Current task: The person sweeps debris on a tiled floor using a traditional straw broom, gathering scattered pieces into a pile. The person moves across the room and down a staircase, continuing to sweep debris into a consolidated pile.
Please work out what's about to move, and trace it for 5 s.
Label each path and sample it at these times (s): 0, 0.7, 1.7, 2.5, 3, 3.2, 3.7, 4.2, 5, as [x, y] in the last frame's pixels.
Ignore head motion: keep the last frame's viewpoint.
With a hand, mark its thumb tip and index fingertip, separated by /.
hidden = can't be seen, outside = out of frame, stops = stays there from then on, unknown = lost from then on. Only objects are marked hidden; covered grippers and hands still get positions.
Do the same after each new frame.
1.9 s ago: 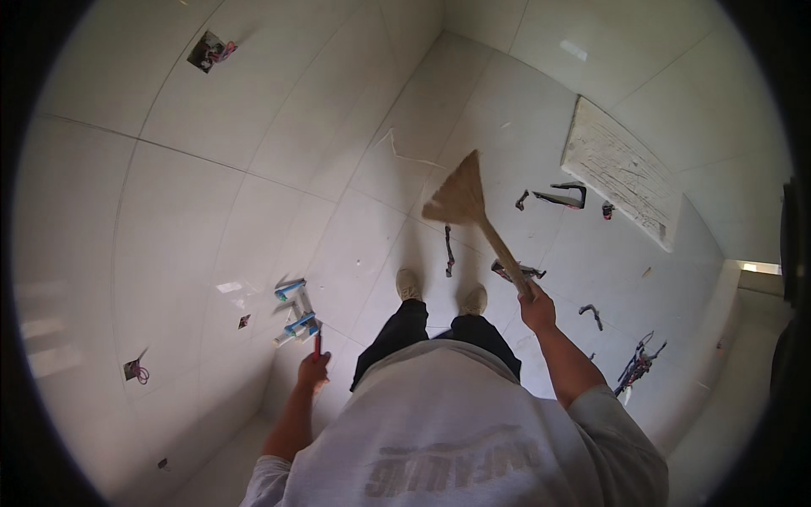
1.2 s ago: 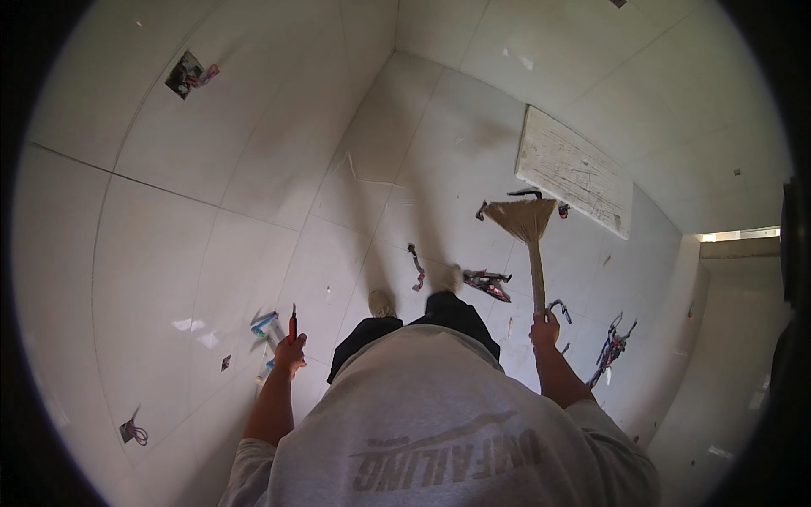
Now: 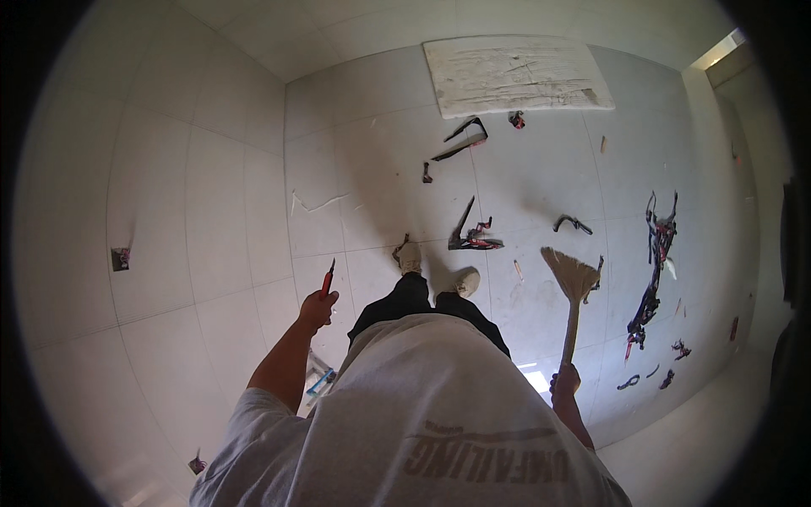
straw broom: [574, 294] [567, 247] [574, 227] [582, 253] [556, 203] [507, 196] [507, 135] [496, 136] [534, 142]
red utility knife: [327, 280] [321, 279] [337, 275] [348, 243] [320, 237] [293, 208] [260, 236] [265, 221] [293, 187]
left hand: [338, 294]/[331, 303] [330, 291]/[325, 302] [345, 288]/[339, 299] [356, 259]/[349, 269] [328, 250]/[321, 259] [300, 221]/[297, 229] [268, 241]/[270, 253] [274, 228]/[276, 239] [301, 193]/[302, 206]
right hand: [566, 362]/[563, 362] [570, 328]/[570, 325] [580, 318]/[582, 313] [576, 338]/[576, 334] [546, 311]/[548, 309] [512, 290]/[514, 293] [506, 235]/[506, 242] [517, 226]/[519, 232] [536, 239]/[533, 249]

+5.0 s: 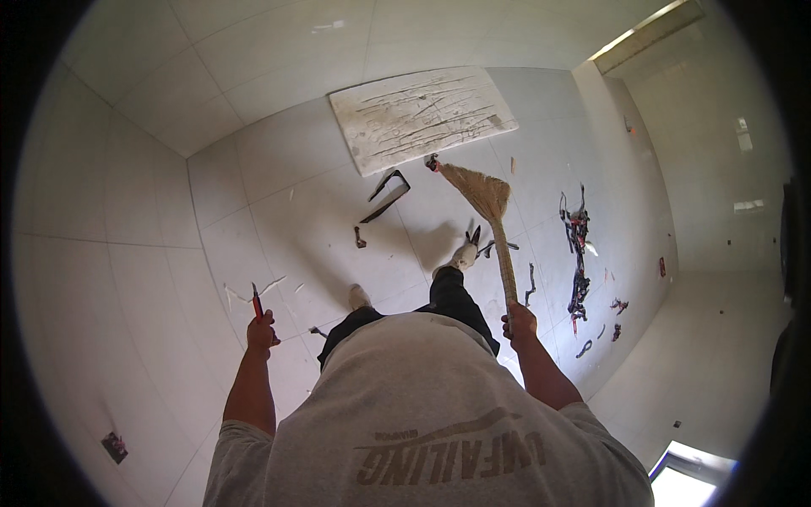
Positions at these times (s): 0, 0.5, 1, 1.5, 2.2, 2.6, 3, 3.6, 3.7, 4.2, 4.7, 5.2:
straw broom: [493, 217] [384, 246] [342, 331] [342, 357] [505, 258] [362, 273] [270, 320] [234, 312] [246, 308] [404, 230] [476, 193] [555, 168]
red utility knife: [257, 304] [294, 368] [346, 435] [322, 471] [304, 470] [337, 448] [342, 444] [311, 473] [307, 467] [278, 438] [317, 365] [326, 276]
twisted black tape strip: [317, 332] [317, 332] [317, 332] [316, 340] [494, 237] [518, 216] stops
V-shaped black and red tape bunch: [474, 241] [474, 241] [474, 241] [474, 241] [472, 306] [490, 283] stops
U-shaped black tape strip: [389, 194] [389, 194] [389, 194] [389, 194] [389, 194] [389, 194] [389, 194] [389, 194] [389, 194] [410, 180] [573, 155] [573, 155]
left hand: [269, 310]/[273, 321] [309, 373]/[312, 382] [362, 437]/[367, 446] [334, 472]/[338, 476] [319, 473]/[323, 477] [353, 451]/[356, 458] [356, 445]/[361, 450] [324, 474]/[329, 478] [322, 469]/[327, 473] [293, 443]/[297, 448] [331, 375]/[331, 385] [335, 293]/[330, 304]
right hand: [512, 302]/[509, 309] [456, 285]/[462, 282] [409, 327]/[410, 319] [401, 355]/[387, 347] [519, 291]/[523, 281] [443, 298]/[435, 283] [338, 316]/[330, 304] [282, 317]/[278, 309] [297, 310]/[293, 302] [459, 258]/[457, 248] [513, 244]/[514, 239] [545, 202]/[548, 204]

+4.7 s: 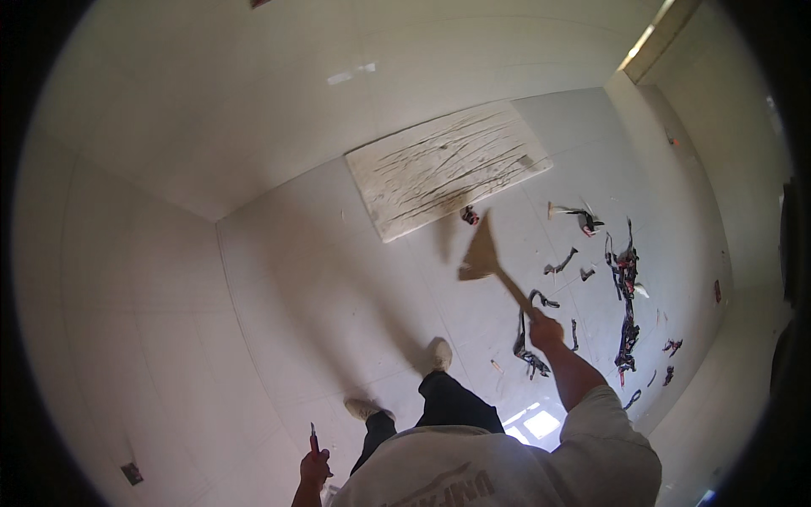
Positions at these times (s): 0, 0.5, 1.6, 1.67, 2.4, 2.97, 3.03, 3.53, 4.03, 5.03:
straw broom: [490, 264] [585, 218] [595, 300] [613, 280] [599, 208] [651, 274] [644, 296] [649, 355] [691, 230] [672, 165]
red utility knife: [314, 441] [315, 368] [517, 152] [523, 155] [507, 134] [564, 108] [576, 115] [641, 154] [653, 161] [599, 114]
V-shaped black and red tape bunch: [527, 351] [527, 351] [569, 299] [591, 274] hidden hidden hidden hidden hidden hidden
U-shaped black tape strip: [583, 218] [583, 218] [583, 218] [583, 218] [583, 218] [583, 218] [583, 218] [583, 218] [583, 218] [633, 160]
long tangle of black and red tape: [626, 299] [626, 299] [626, 299] [626, 299] [626, 299] [626, 299] [626, 299] [626, 299] [655, 210] [655, 158]
left hand: [326, 452]/[326, 459] [323, 385]/[318, 395] [517, 167]/[509, 166] [522, 170]/[513, 168] [509, 147]/[501, 146] [565, 117]/[556, 117] [575, 121]/[567, 121] [641, 159]/[638, 155] [654, 168]/[652, 164] [603, 122]/[600, 121]
right hand: [533, 321]/[534, 313] [573, 263]/[579, 264] [577, 305]/[575, 308] [592, 296]/[590, 298] [609, 236]/[606, 241] [631, 288]/[628, 296] [624, 308]/[619, 313] [636, 352]/[635, 352] [682, 257]/[678, 258] [666, 177]/[665, 178]

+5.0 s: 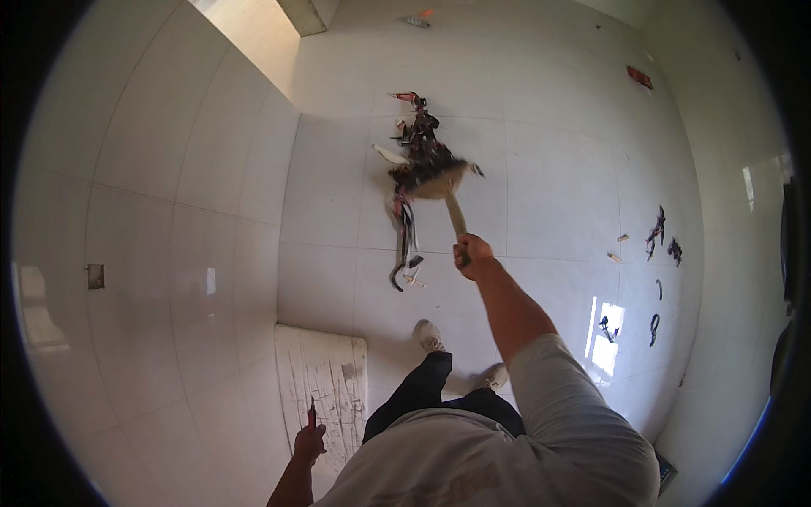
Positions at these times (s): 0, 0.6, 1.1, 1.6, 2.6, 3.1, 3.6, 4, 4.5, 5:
straw broom: [447, 193] [411, 294] [471, 248] [630, 405] [665, 330] [674, 372] [691, 262] [713, 282] [692, 401] [702, 388]
red utility knife: [312, 416] [323, 391] [336, 396] [481, 357] [564, 281] [603, 252] [681, 260] [644, 238] [690, 240] [734, 305]
U-shaped black tape strip: [403, 222] [372, 174] hidden hidden hidden hidden hidden hidden hidden hidden
long tangle of black and red tape: [421, 143] [409, 121] stops
looped black tape strip: [654, 330] [654, 330] [654, 330] [654, 330] [654, 330] [654, 330] [630, 238] [609, 219] stops
left hand: [324, 427]/[322, 435] [337, 401]/[337, 409] [346, 406]/[345, 412] [484, 369]/[475, 373] [564, 297]/[555, 301] [603, 270]/[597, 269] [681, 274]/[677, 274] [645, 252]/[640, 251] [687, 259]/[682, 255] [734, 316]/[728, 312]
right hand: [458, 240]/[459, 245] [460, 296]/[463, 294] [536, 343]/[543, 334] [602, 423]/[598, 426] [643, 385]/[644, 381] [663, 380]/[660, 380] [684, 296]/[680, 299] [700, 339]/[697, 336] [682, 403]/[679, 403] [696, 391]/[692, 393]

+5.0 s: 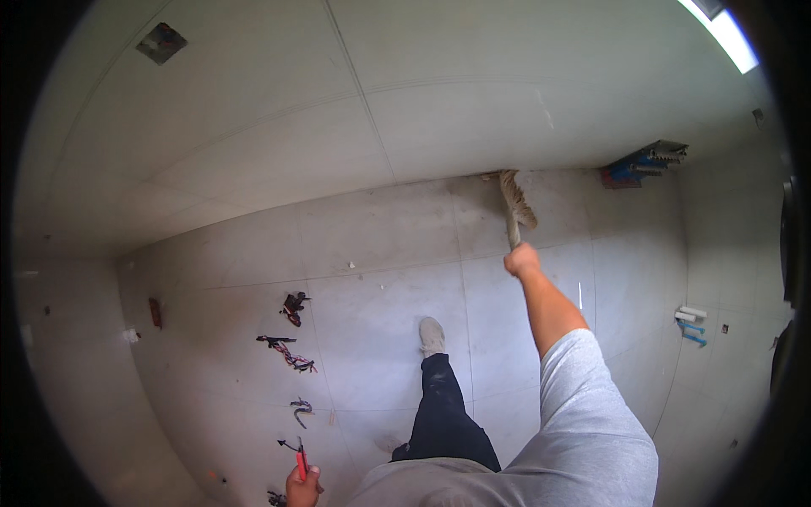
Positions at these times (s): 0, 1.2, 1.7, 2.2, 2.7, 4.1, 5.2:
straw broom: [514, 209] [276, 275] [234, 380] [281, 323] [259, 429] [261, 489] [181, 367]
red utility knife: [302, 461] outside outside outside outside outside [247, 491]
twisted black and red tape bunch: [286, 352] [286, 352] [277, 373] [261, 388] [260, 429] hidden hidden
crumpled black tape clump: [294, 307] [294, 307] [277, 395] [267, 418] [270, 429] hidden hidden
left hand: [317, 473]/[317, 464] outside outside outside outside outside [247, 490]/[255, 492]
right hand: [513, 256]/[518, 254] [313, 301]/[319, 300] [264, 379]/[266, 375] [310, 343]/[314, 338] [291, 448]/[290, 449] [244, 468]/[243, 462] [186, 359]/[189, 353]

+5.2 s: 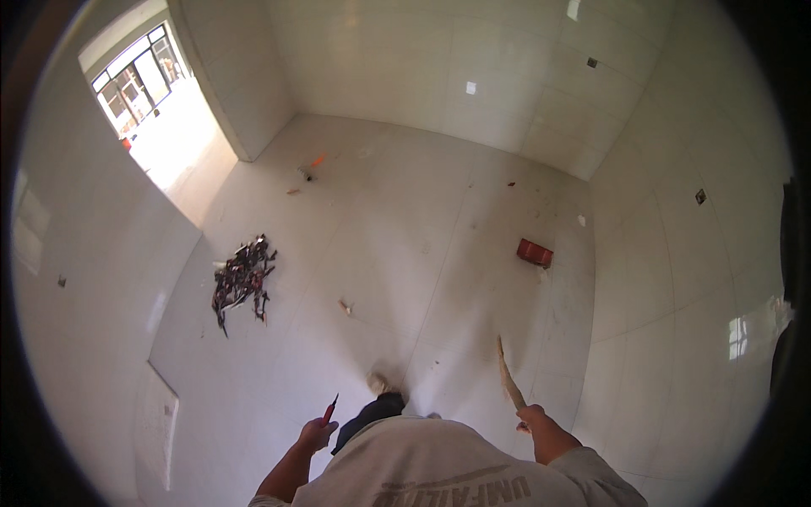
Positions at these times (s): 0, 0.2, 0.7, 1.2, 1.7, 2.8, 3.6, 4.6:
straw broom: [508, 376] [513, 338] [566, 307] [540, 241] [460, 209] [454, 166] [468, 170] [343, 187]
red utility knife: [329, 411] [312, 389] [351, 234] [346, 333] [401, 272] [437, 209] [458, 253] [353, 313]
red packet: [535, 253] [535, 253] [535, 253] [513, 248] [272, 278] stops
small red scrap: [511, 184] [511, 184] [511, 184] [511, 184] [511, 184] [511, 184] hidden [330, 240]
left hand: [336, 424]/[331, 431] [324, 402]/[317, 406] [356, 249]/[352, 256] [357, 342]/[349, 346] [411, 283]/[407, 288] [451, 212]/[452, 219] [474, 250]/[479, 258] [365, 303]/[359, 314]
right hand: [519, 414]/[521, 417] [517, 386]/[519, 391] [562, 334]/[559, 337] [537, 278]/[540, 280] [497, 240]/[497, 241] [487, 181]/[486, 182] [489, 191]/[490, 192] [357, 197]/[357, 198]

